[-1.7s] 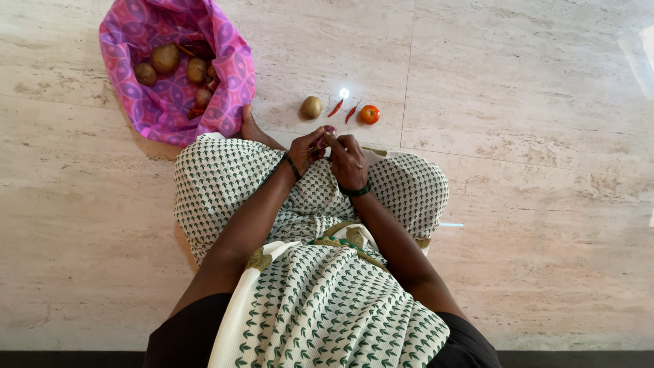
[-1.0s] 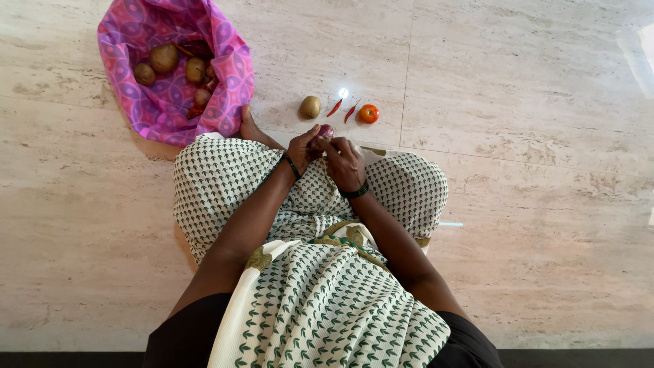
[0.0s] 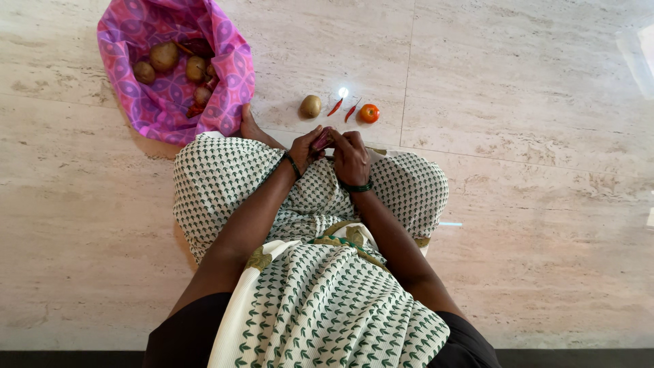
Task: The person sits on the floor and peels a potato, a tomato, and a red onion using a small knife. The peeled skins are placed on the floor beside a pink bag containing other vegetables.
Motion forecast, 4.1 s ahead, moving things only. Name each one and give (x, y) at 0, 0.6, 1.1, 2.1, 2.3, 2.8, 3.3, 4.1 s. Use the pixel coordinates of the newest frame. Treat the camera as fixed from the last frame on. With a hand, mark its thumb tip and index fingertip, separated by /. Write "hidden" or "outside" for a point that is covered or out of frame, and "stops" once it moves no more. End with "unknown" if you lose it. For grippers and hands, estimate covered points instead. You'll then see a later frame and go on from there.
right hand: (340, 145)/(333, 129) (333, 146)/(324, 134) (329, 150)/(319, 137) (340, 144)/(335, 129) (340, 144)/(335, 130) (341, 145)/(337, 129) (333, 150)/(323, 136) (338, 145)/(333, 130)

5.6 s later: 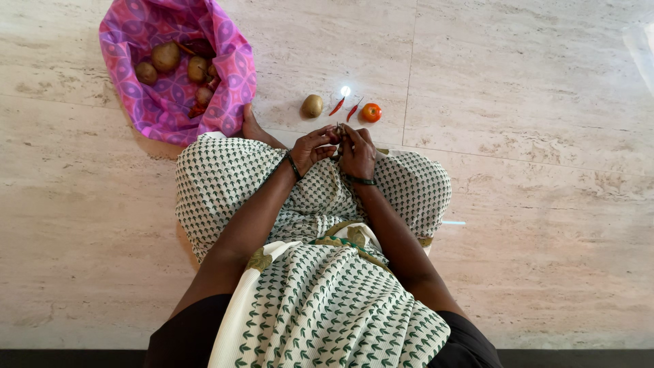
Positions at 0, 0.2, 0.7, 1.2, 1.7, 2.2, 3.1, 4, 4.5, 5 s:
small purple vegetable with stem (eggplant or red onion): (333, 137) (332, 135) (332, 140) (329, 132) (332, 143) (326, 130) (326, 128) (328, 143) (321, 127) (330, 143)
left hand: (327, 136)/(332, 127) (325, 129)/(333, 131) (326, 128)/(330, 136) (322, 129)/(332, 130) (325, 133)/(332, 139) (317, 122)/(322, 132) (318, 124)/(325, 131) (320, 129)/(330, 135) (310, 122)/(317, 128) (324, 130)/(335, 138)
right hand: (346, 137)/(345, 125) (345, 137)/(345, 124) (344, 143)/(339, 125) (340, 144)/(331, 130) (347, 136)/(343, 121) (336, 148)/(326, 134) (338, 148)/(328, 133) (344, 138)/(337, 124) (332, 148)/(320, 135) (350, 132)/(345, 118)

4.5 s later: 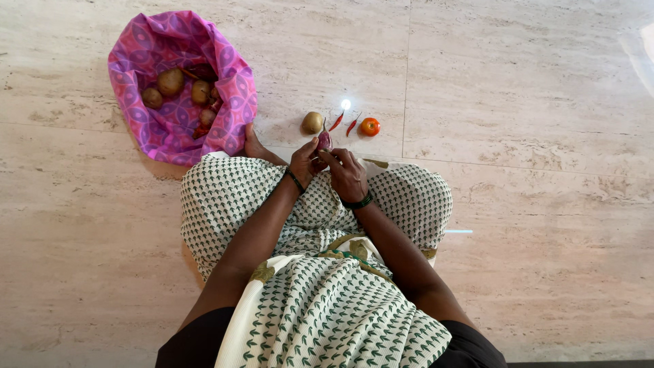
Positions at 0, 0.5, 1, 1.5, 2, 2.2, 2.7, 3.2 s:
small purple vegetable with stem (eggplant or red onion): (324, 142) (334, 158) (326, 147) (334, 163) (325, 149) (326, 155) stops
left hand: (313, 138)/(321, 143) (327, 146)/(338, 152) (320, 139)/(329, 147) (333, 152)/(340, 152) (315, 140)/(324, 146) (321, 142)/(328, 150) stops
right hand: (335, 163)/(323, 151) (352, 147)/(347, 134) (339, 161)/(330, 149) (351, 150)/(345, 138) (332, 165)/(320, 155) (340, 156)/(333, 144) (343, 153)/(336, 141) (348, 151)/(342, 139)

